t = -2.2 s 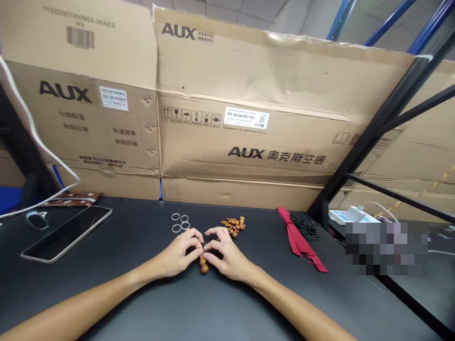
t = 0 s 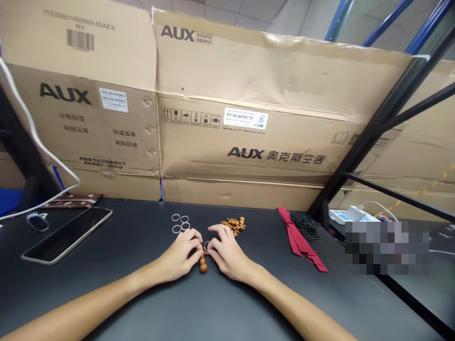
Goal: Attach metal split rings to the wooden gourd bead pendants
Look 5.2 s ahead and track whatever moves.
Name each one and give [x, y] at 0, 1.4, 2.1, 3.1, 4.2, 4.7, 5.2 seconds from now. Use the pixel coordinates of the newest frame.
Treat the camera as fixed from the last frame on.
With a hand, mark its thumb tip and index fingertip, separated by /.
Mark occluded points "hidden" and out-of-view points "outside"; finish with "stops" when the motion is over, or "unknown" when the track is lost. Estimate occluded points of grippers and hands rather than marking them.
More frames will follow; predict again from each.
metal split ring: [207, 246] hidden [185, 227] [185, 227] [185, 227] [185, 227] [201, 237]
wooden gourd bead pendant: [203, 263] hidden [230, 231] stops
left hand: [201, 249]/[200, 257] [198, 251]/[202, 237] unknown
right hand: [210, 249]/[209, 252] [216, 243]/[214, 233] unknown

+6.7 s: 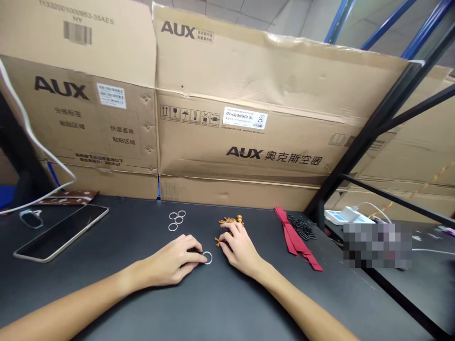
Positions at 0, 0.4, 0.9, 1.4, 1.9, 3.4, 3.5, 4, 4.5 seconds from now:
metal split ring: [207, 258] [202, 262] [203, 255] [202, 248] [202, 250] [201, 247] [201, 247] [203, 246] [205, 249]
wooden gourd bead pendant: [220, 242] [217, 245] [212, 250] [213, 251] [213, 253] [217, 251] [217, 251] [210, 252] [212, 253]
left hand: [197, 261]/[209, 263] [198, 262]/[206, 264] [201, 257]/[200, 263] [197, 245]/[197, 251] [197, 245]/[201, 245] [200, 249]/[199, 257] [200, 250]/[199, 257] [201, 246]/[200, 254] [203, 253]/[202, 260]
right hand: [222, 242]/[220, 243] [221, 243]/[219, 247] [216, 246]/[216, 252] [213, 246]/[215, 253] [213, 246]/[215, 254] [220, 253]/[213, 252] [219, 252]/[214, 253] [213, 252]/[210, 256] [210, 252]/[211, 256]

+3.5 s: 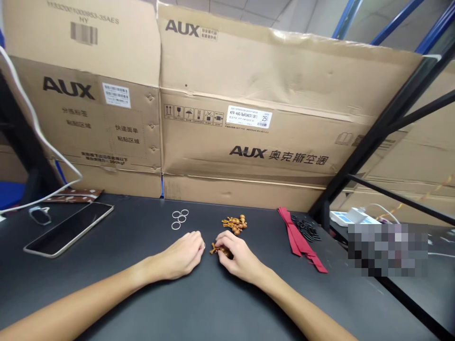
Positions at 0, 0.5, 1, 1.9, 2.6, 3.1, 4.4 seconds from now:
metal split ring: [204, 245] [206, 245] [208, 248] [210, 253] [201, 250] stops
right hand: [222, 252]/[216, 252] [216, 251]/[212, 255] [212, 251]/[213, 255] [218, 249]/[216, 253] [214, 255]/[212, 254] [217, 250]/[216, 249] [218, 249]/[218, 248]

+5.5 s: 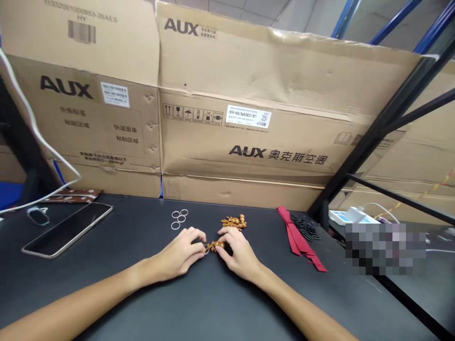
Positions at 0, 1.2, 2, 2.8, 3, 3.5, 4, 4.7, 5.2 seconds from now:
metal split ring: [204, 250] [201, 248] [202, 223] stops
wooden gourd bead pendant: [216, 246] [214, 249] [215, 224] stops
metal split ring: [176, 225] [176, 225] [176, 225] [176, 225] [176, 225] [176, 225] [176, 225] [175, 226] [187, 234]
left hand: [202, 251]/[204, 257] [201, 250]/[202, 255] [202, 252]/[207, 237] [201, 274]/[208, 238] [201, 275]/[207, 239] [203, 267]/[208, 235] [201, 269]/[204, 236] [200, 256]/[197, 234] [201, 261]/[210, 247]
right hand: [218, 247]/[218, 246] [217, 250]/[216, 249] [214, 252]/[212, 240] [212, 276]/[207, 240] unknown

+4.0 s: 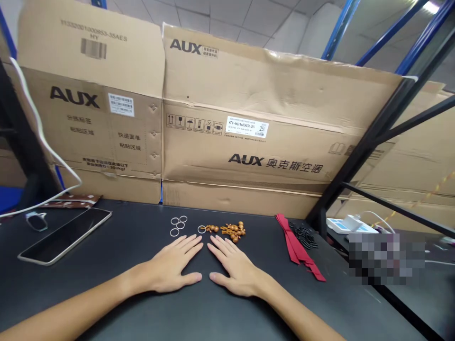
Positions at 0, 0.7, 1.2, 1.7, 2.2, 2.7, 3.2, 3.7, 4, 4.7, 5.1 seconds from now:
metal split ring: [174, 232] [174, 233] [186, 241] [199, 250] [197, 252] [201, 253] [203, 254] [205, 257] [206, 257] [197, 256] [198, 252]
wooden gourd bead pendant: hidden hidden [222, 244] [220, 251] [216, 255] [217, 257] [215, 256] [216, 254] [216, 256] [214, 256] [215, 251]
left hand: [199, 278]/[203, 244] [199, 264]/[196, 242] [199, 269]/[209, 255] [195, 254]/[197, 255] [192, 254]/[196, 257] [199, 252]/[198, 261] [202, 254]/[200, 263] [205, 254]/[202, 265] [204, 255]/[203, 265] [199, 263]/[195, 259] [196, 253]/[196, 261]
right hand: [210, 279]/[207, 244] [225, 247]/[224, 239] [227, 249]/[219, 243] [220, 251]/[218, 254] [216, 255]/[215, 259] [214, 256]/[215, 260] [212, 255]/[213, 260] [211, 256]/[213, 259] [212, 256]/[214, 260] [216, 261]/[218, 258] [217, 256]/[216, 254]

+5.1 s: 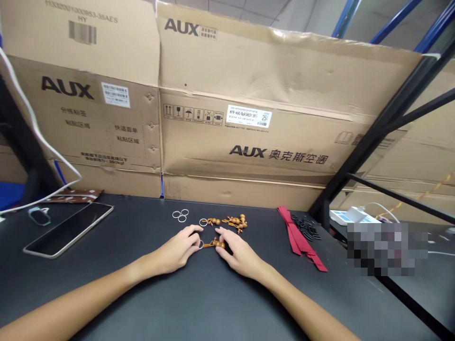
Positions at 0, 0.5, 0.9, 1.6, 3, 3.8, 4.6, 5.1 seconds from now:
metal split ring: [200, 244] [199, 243] [199, 244] [200, 244] [205, 225] stops
wooden gourd bead pendant: [216, 243] [215, 245] [214, 249] [216, 243] [220, 223] stops
left hand: [197, 245]/[198, 253] [198, 244]/[197, 251] [198, 246]/[197, 251] [199, 248]/[198, 252] [200, 247]/[200, 229] [201, 250]/[206, 236] [195, 275]/[205, 243] [195, 272]/[205, 242]
right hand: [219, 248]/[218, 246] [217, 251]/[215, 247] [216, 255]/[215, 252] [219, 248]/[220, 248] [215, 248]/[215, 231] [209, 259]/[205, 233] unknown

